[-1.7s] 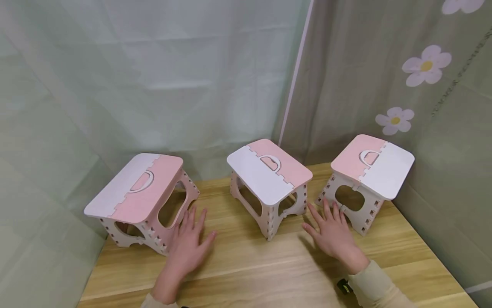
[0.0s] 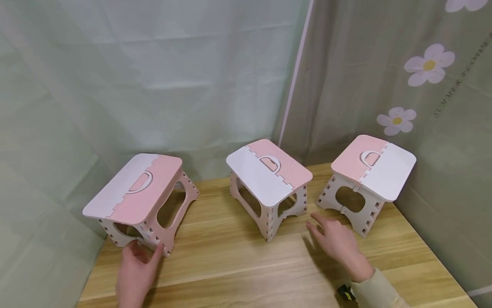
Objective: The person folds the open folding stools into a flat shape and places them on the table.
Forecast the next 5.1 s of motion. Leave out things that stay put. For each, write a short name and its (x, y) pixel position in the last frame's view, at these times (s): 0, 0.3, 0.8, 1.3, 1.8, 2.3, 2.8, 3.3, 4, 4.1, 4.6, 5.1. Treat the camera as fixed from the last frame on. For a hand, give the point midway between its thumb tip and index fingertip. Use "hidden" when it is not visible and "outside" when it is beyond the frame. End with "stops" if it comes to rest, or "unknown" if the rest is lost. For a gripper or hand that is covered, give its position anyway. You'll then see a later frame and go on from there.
pink and white folding stool: (142, 200) (143, 200) (143, 200) (142, 200) (142, 200) (144, 203) (151, 206) (161, 208) (167, 212) (168, 212) (170, 214) (172, 215)
right hand: (302, 221) (302, 221) (301, 221) (297, 221) (293, 223) (286, 229) (280, 235) (273, 241) (254, 247) (252, 246) (230, 237) (212, 235)

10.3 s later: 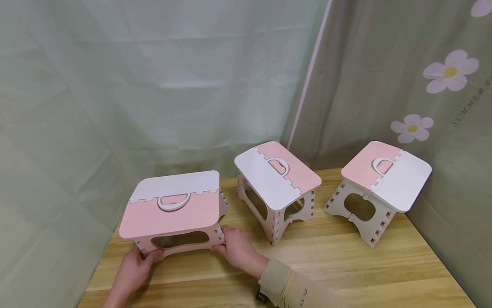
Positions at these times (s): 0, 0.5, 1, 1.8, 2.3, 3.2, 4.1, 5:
pink and white folding stool: (175, 214) (174, 213) (174, 214) (171, 214) (173, 216) (167, 222) stops
left hand: (147, 249) (148, 248) (149, 251) (147, 254) (148, 254) (155, 254) (140, 240) (149, 244)
right hand: (207, 245) (207, 244) (207, 244) (207, 244) (211, 221) (206, 226) (205, 233) (207, 240)

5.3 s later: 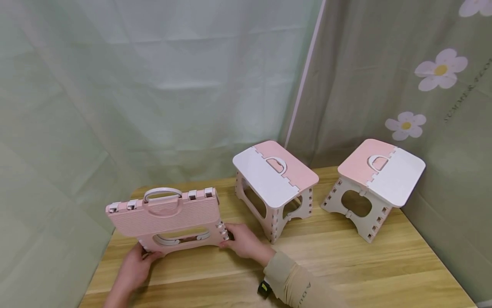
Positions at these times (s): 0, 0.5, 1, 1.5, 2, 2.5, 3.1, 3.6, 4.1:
pink and white folding stool: (166, 222) (166, 219) (177, 214) (180, 227) (177, 225) (173, 222) (168, 221) (167, 218) (167, 217)
left hand: (150, 247) (145, 249) (140, 249) (132, 256) (130, 249) (127, 252) (121, 254) (119, 248) (119, 247)
right hand: (208, 240) (208, 243) (206, 251) (200, 257) (196, 260) (191, 251) (188, 250) (187, 247) (187, 246)

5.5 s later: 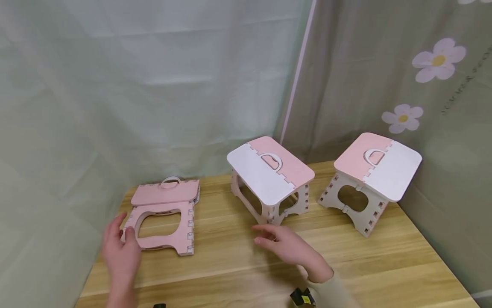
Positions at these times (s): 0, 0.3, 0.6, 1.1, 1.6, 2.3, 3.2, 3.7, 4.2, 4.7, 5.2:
pink and white folding stool: (270, 181) (270, 181) (270, 181) (270, 182) (269, 185) (256, 195) (252, 199) (252, 200) stops
left hand: (117, 221) (138, 210) (162, 205) (183, 203) (192, 204) (205, 208) (222, 227) (223, 229) (222, 230) (223, 231) (214, 217)
right hand: (245, 235) (267, 227) (268, 217) (262, 218) (263, 222) (268, 227) (272, 224) (268, 230) (268, 229) (269, 227) (280, 211)

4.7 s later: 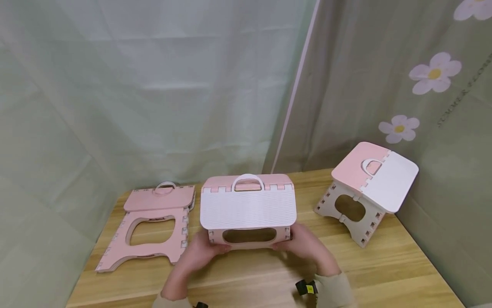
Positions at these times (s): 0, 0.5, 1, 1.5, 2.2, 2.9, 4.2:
pink and white folding stool: (248, 210) (248, 211) (248, 211) (249, 212) (249, 210) (249, 203) (248, 199)
left hand: (218, 238) (210, 224) (216, 225) (215, 224) (212, 215) (216, 217) (215, 221)
right hand: (266, 236) (276, 219) (277, 210) (276, 209) (275, 210) (274, 211) (269, 218)

